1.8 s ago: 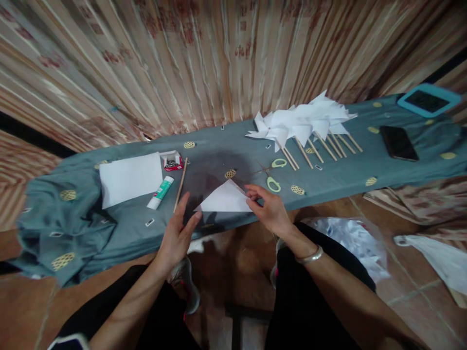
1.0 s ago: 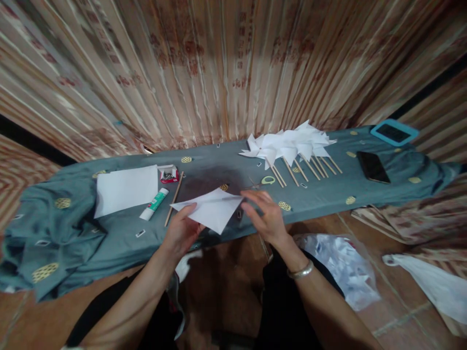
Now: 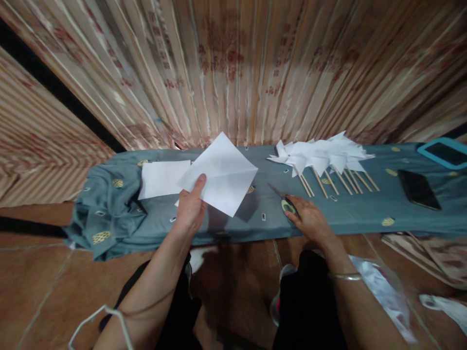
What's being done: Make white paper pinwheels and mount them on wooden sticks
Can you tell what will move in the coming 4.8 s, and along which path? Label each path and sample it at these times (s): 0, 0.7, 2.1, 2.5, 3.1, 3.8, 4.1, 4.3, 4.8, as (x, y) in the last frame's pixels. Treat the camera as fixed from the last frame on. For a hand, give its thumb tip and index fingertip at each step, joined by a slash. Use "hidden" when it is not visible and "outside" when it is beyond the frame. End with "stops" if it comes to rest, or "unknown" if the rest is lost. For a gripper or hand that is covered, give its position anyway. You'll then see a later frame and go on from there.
green-handled scissors: (285, 202) (281, 210) (235, 232) (237, 230) (235, 228) (237, 226) (239, 224) stops
right hand: (287, 210)/(286, 198) (284, 218)/(281, 214) (239, 252)/(226, 231) (239, 250)/(227, 229) (236, 250)/(228, 229) (234, 246)/(229, 229) (235, 244)/(231, 227) (234, 244)/(231, 227) (233, 240)/(231, 228)

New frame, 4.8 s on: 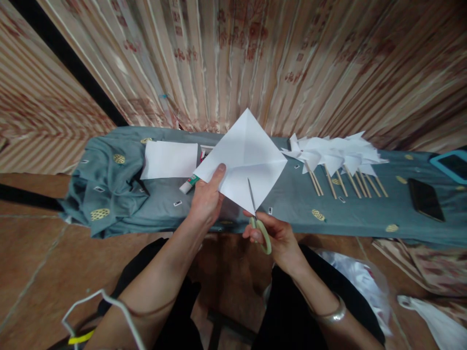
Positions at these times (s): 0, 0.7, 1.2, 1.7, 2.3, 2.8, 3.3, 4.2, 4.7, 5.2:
creased white paper square: (244, 162) (245, 165) (248, 167) (248, 168) (248, 170) (248, 170) (228, 164) (282, 192) (277, 182) (260, 183)
green-handled scissors: (255, 214) (256, 214) (257, 214) (257, 213) (257, 213) (256, 214) (276, 237) (328, 193) (319, 184) (302, 191)
left hand: (226, 163)/(225, 159) (228, 166)/(226, 162) (230, 168)/(229, 163) (231, 168)/(229, 163) (231, 169)/(229, 162) (230, 170)/(228, 162) (212, 164)/(211, 156) (244, 187)/(258, 193) (279, 223)/(272, 204) (243, 181)/(240, 173)
right hand: (247, 231)/(242, 218) (248, 228)/(244, 221) (249, 226)/(254, 234) (250, 225)/(256, 234) (250, 225)/(254, 233) (250, 225)/(253, 235) (282, 258)/(264, 246) (301, 203)/(305, 196) (294, 191)/(301, 184) (282, 201)/(283, 195)

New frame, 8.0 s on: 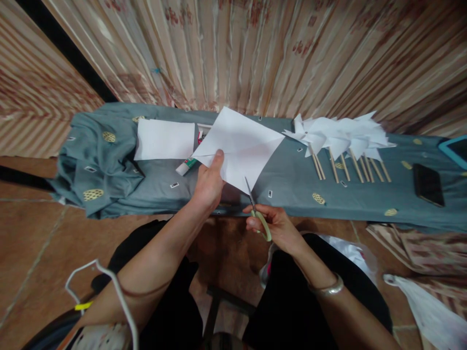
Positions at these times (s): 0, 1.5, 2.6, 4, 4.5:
creased white paper square: (237, 149) (237, 151) (246, 161) stops
left hand: (221, 149)/(224, 145) (222, 152)/(226, 149) (232, 159)/(235, 157) (235, 162)/(240, 163) (230, 160)/(234, 157)

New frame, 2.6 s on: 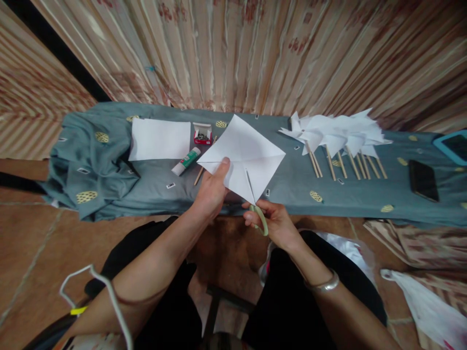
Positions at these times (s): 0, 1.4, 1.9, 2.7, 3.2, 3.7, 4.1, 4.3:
creased white paper square: (242, 159) (245, 162) (244, 161) (249, 180) (259, 192) (272, 154) (254, 159) (251, 159)
green-handled scissors: (254, 200) (257, 200) (252, 202) (319, 167) (306, 176) (322, 165) (303, 167) (299, 168)
left hand: (228, 158)/(231, 156) (231, 161)/(237, 162) (226, 159)/(230, 156) (235, 171)/(236, 169) (239, 170)/(246, 174) (251, 166)/(256, 171) (237, 160)/(244, 156) (237, 159)/(236, 153)
right hand: (242, 214)/(243, 210) (242, 213)/(247, 216) (241, 214)/(242, 217) (297, 175)/(297, 173) (286, 189)/(289, 180) (295, 167)/(302, 166) (280, 172)/(285, 170) (275, 172)/(281, 170)

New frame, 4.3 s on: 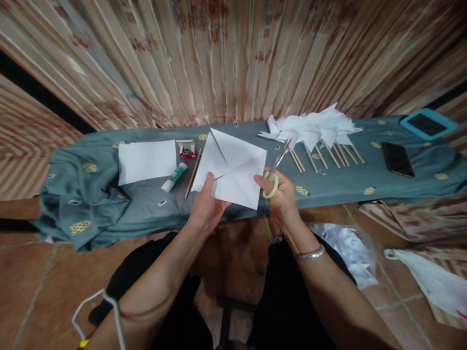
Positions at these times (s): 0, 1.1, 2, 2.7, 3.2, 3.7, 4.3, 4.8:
creased white paper square: (231, 168) (209, 159) (210, 159) (208, 159) (207, 159) (215, 163) (214, 163) (221, 167)
green-handled scissors: (274, 169) (241, 211) stops
left hand: (218, 170)/(218, 164) (187, 164)/(194, 154) (190, 164)/(195, 153) (187, 163)/(191, 153) (186, 164)/(190, 153) (195, 167)/(199, 157) (193, 167)/(199, 157) (199, 169)/(208, 164)
right hand: (253, 177)/(260, 174) (236, 227)/(232, 224) (234, 228)/(232, 226) (233, 232)/(234, 227) (232, 231)/(234, 225) stops

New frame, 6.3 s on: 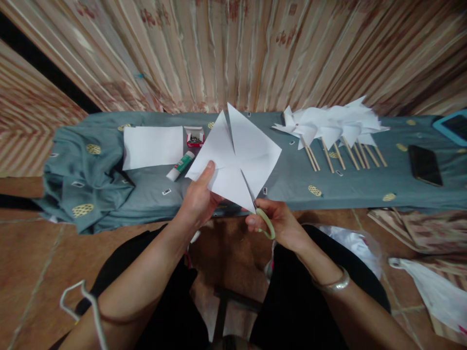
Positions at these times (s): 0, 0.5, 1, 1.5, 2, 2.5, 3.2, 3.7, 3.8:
creased white paper square: (236, 161) (236, 161) (224, 154) (239, 172) (252, 194) (256, 158) (239, 147) (221, 140) (223, 141)
green-handled scissors: (255, 202) (254, 202) (253, 210) (324, 170) (300, 182) (308, 164) (282, 175) (260, 201) (260, 200)
left hand: (214, 163)/(223, 158) (213, 163)/(223, 158) (202, 153)/(208, 145) (217, 164)/(225, 159) (234, 174)/(239, 175) (218, 153)/(245, 159) (231, 158)/(232, 144) (212, 152)/(212, 134) (214, 153)/(215, 135)
right hand: (242, 221)/(252, 221) (243, 219)/(249, 221) (246, 232)/(249, 228) (302, 176)/(298, 174) (282, 196)/(282, 186) (280, 170)/(286, 167) (269, 175)/(265, 179) (252, 218)/(251, 221) (252, 216)/(251, 220)

